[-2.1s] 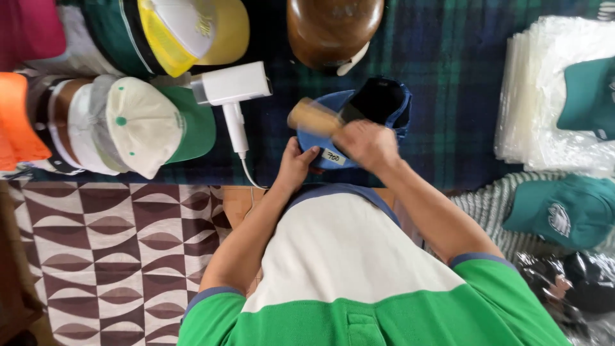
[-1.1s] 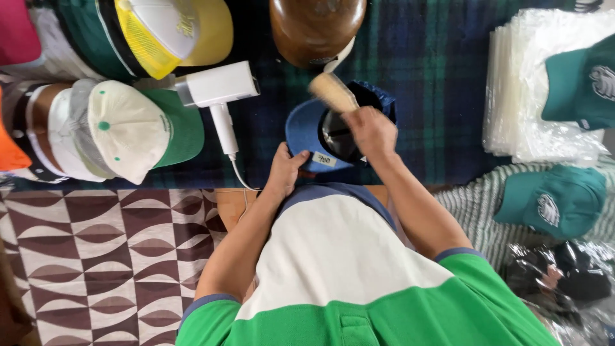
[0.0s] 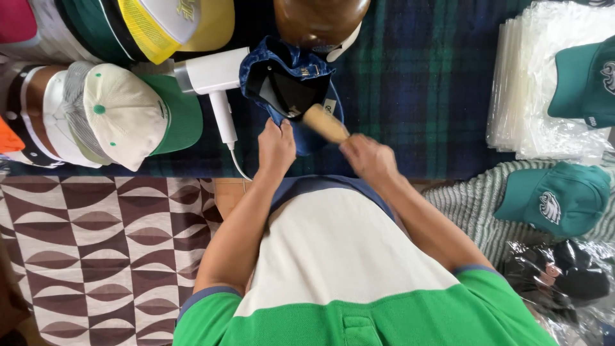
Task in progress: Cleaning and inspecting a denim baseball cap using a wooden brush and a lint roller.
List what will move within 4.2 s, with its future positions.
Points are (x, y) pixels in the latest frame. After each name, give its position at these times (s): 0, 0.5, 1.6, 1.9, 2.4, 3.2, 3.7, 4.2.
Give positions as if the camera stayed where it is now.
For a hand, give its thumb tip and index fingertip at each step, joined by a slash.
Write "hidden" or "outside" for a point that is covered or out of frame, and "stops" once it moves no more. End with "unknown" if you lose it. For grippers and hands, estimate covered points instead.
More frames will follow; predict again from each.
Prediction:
blue denim baseball cap: (292, 92) (294, 91) (299, 98) (307, 102) (314, 103) (321, 105) (318, 102) (316, 101)
wooden brush: (331, 128) (328, 143) (360, 107) (334, 118) (327, 112) (346, 107) (324, 121) (322, 118)
left hand: (287, 133)/(283, 128) (286, 116)/(282, 124) (291, 133)/(284, 123) (301, 138)/(296, 133) (305, 139)/(299, 135) (305, 141)/(300, 136) (302, 138)/(301, 139) (295, 138)/(294, 141)
right hand: (340, 146)/(350, 146) (340, 158)/(350, 156) (365, 129)/(375, 126) (345, 138)/(354, 137) (334, 129)/(339, 119) (355, 120)/(360, 115) (340, 138)/(346, 138) (334, 135)/(340, 134)

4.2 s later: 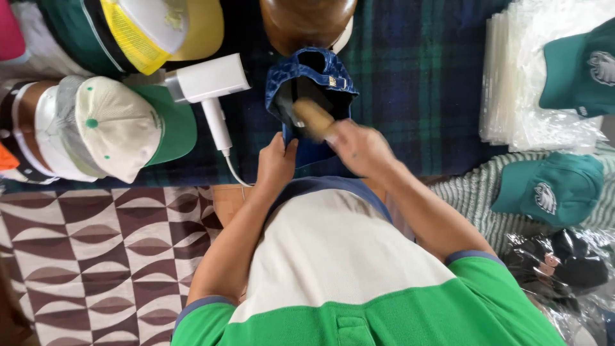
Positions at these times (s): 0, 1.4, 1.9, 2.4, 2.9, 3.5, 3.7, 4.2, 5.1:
blue denim baseball cap: (311, 102) (290, 95) (288, 92) (301, 103) (305, 106) (327, 117) (327, 118) (311, 117) (318, 119)
wooden brush: (317, 119) (354, 117) (361, 109) (349, 110) (327, 137) (308, 134) (309, 136) (432, 12) (338, 116)
left hand: (291, 140)/(291, 143) (280, 121)/(278, 125) (276, 116)/(276, 123) (288, 129)/(289, 132) (289, 131)/(288, 128) (293, 145)/(296, 151) (295, 143)/(298, 151) (283, 138)/(286, 131) (293, 145)/(292, 146)
right hand: (330, 136)/(336, 134) (365, 141)/(370, 129) (369, 131)/(377, 128) (361, 130)/(368, 127) (343, 150)/(352, 143) (321, 150)/(339, 143) (328, 158)/(342, 146) (417, 32)/(427, 34) (352, 133)/(352, 125)

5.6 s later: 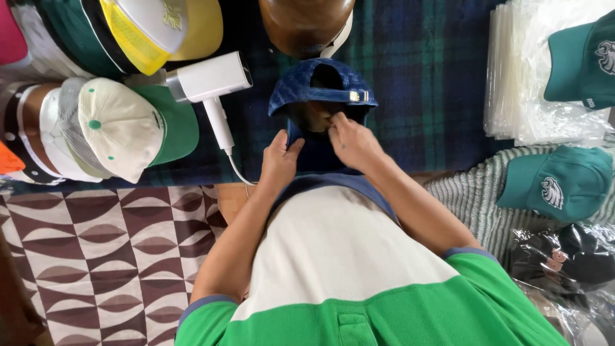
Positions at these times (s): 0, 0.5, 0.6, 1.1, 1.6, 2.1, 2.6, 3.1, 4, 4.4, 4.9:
blue denim baseball cap: (321, 111) (326, 102) (315, 100) (330, 102) (328, 109) (322, 90) (325, 92) (325, 103) (318, 107) (314, 115) (305, 95)
wooden brush: (321, 117) (319, 121) (326, 127) (316, 112) (346, 98) (327, 115) (314, 119) (348, 96) (353, 115) (319, 56) (351, 36)
left hand: (298, 140)/(295, 145) (293, 135)/(290, 143) (289, 133)/(287, 142) (297, 136)/(293, 143) (296, 134)/(292, 142) (286, 120)/(287, 131) (286, 119)/(285, 130) (288, 125)/(289, 138) (293, 100)/(282, 105) (314, 85)/(302, 88) (278, 110)/(285, 102)
right hand: (335, 135)/(337, 134) (331, 135)/(332, 130) (343, 137)/(343, 134) (333, 129)/(333, 120) (355, 119)/(359, 116) (341, 132)/(341, 128) (333, 138)/(328, 129) (356, 114)/(357, 105) (364, 137)/(376, 129) (330, 91)/(339, 83) (342, 73)/(359, 58)

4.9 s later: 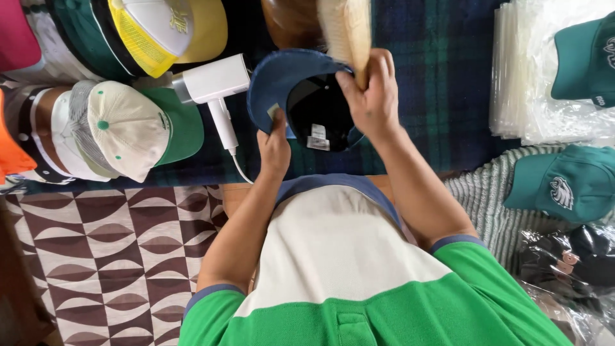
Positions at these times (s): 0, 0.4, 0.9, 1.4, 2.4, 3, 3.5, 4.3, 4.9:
blue denim baseball cap: (306, 96) (310, 81) (311, 79) (312, 88) (321, 86) (323, 85) (308, 85) (313, 84) (318, 76)
wooden brush: (350, 37) (313, 115) (330, 113) (333, 112) (322, 102) (324, 101) (333, 112) (325, 126) (314, 115)
left hand: (279, 111)/(286, 103) (271, 101)/(276, 89) (277, 96)/(277, 85) (284, 101)/(283, 92) (286, 106)/(284, 96) (292, 106)/(284, 92) (274, 101)/(271, 89) (279, 102)/(278, 89) (287, 95)/(283, 83)
right hand: (342, 73)/(358, 59) (333, 141)/(327, 123) (340, 138)/(341, 125) (342, 134)/(341, 120) (334, 133)/(335, 117) (332, 134)/(334, 119) (343, 132)/(343, 121) (337, 143)/(338, 132) (329, 144)/(325, 128)

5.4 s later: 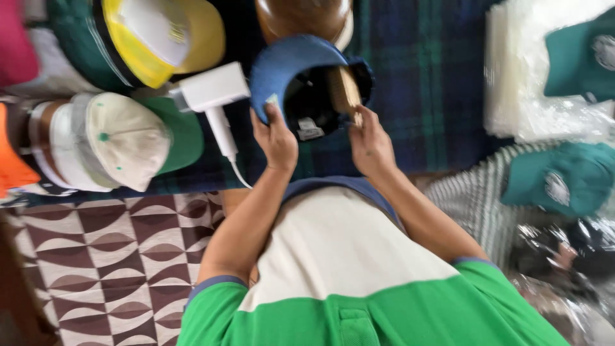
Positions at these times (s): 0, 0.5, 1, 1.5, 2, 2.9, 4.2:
blue denim baseball cap: (311, 85) (301, 81) (322, 83) (325, 90) (304, 108) (292, 96) (325, 100)
wooden brush: (347, 93) (326, 131) (318, 119) (375, 87) (343, 104) (376, 81) (327, 108)
left hand: (268, 107)/(266, 95) (265, 94)/(265, 84) (283, 99)/(282, 92) (279, 123)/(258, 98) (281, 130)/(272, 119) (252, 92)/(237, 62) (313, 64)/(310, 68)
right hand: (353, 126)/(358, 105) (345, 154)/(341, 149) (331, 142)/(330, 131) (381, 112)/(384, 94) (354, 120)/(357, 108) (384, 118)/(399, 118) (343, 124)/(339, 102)

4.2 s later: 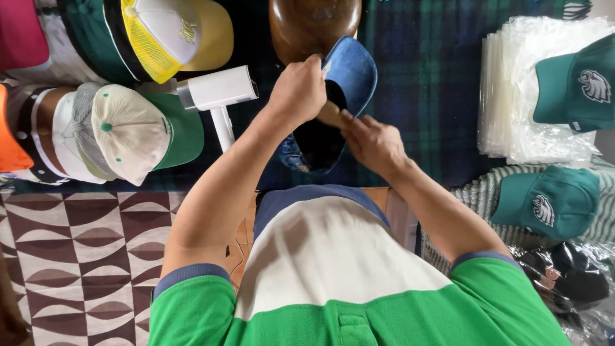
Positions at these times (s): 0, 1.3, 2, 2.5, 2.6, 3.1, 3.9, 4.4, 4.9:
blue denim baseball cap: (332, 108) (336, 99) (339, 85) (343, 93) (344, 92) (340, 94) (334, 103) (337, 101) (323, 95)
wooden brush: (332, 116) (329, 145) (328, 129) (325, 143) (343, 114) (329, 148) (338, 117) (337, 120) (334, 137)
left hand: (323, 73)/(319, 76) (315, 78)/(318, 63) (305, 87)/(304, 71) (321, 75)/(324, 50) (319, 76)/(322, 54) (320, 73)/(324, 50) (319, 79)/(322, 57) (313, 83)/(314, 63) (289, 100)/(285, 86)
right hand: (346, 133)/(344, 111) (333, 161)/(337, 149) (339, 156)/(342, 151) (342, 158)/(334, 147) (360, 141)/(359, 122) (347, 157)/(335, 147) (363, 134)/(344, 116) (359, 142)/(353, 123) (348, 158)/(354, 151)

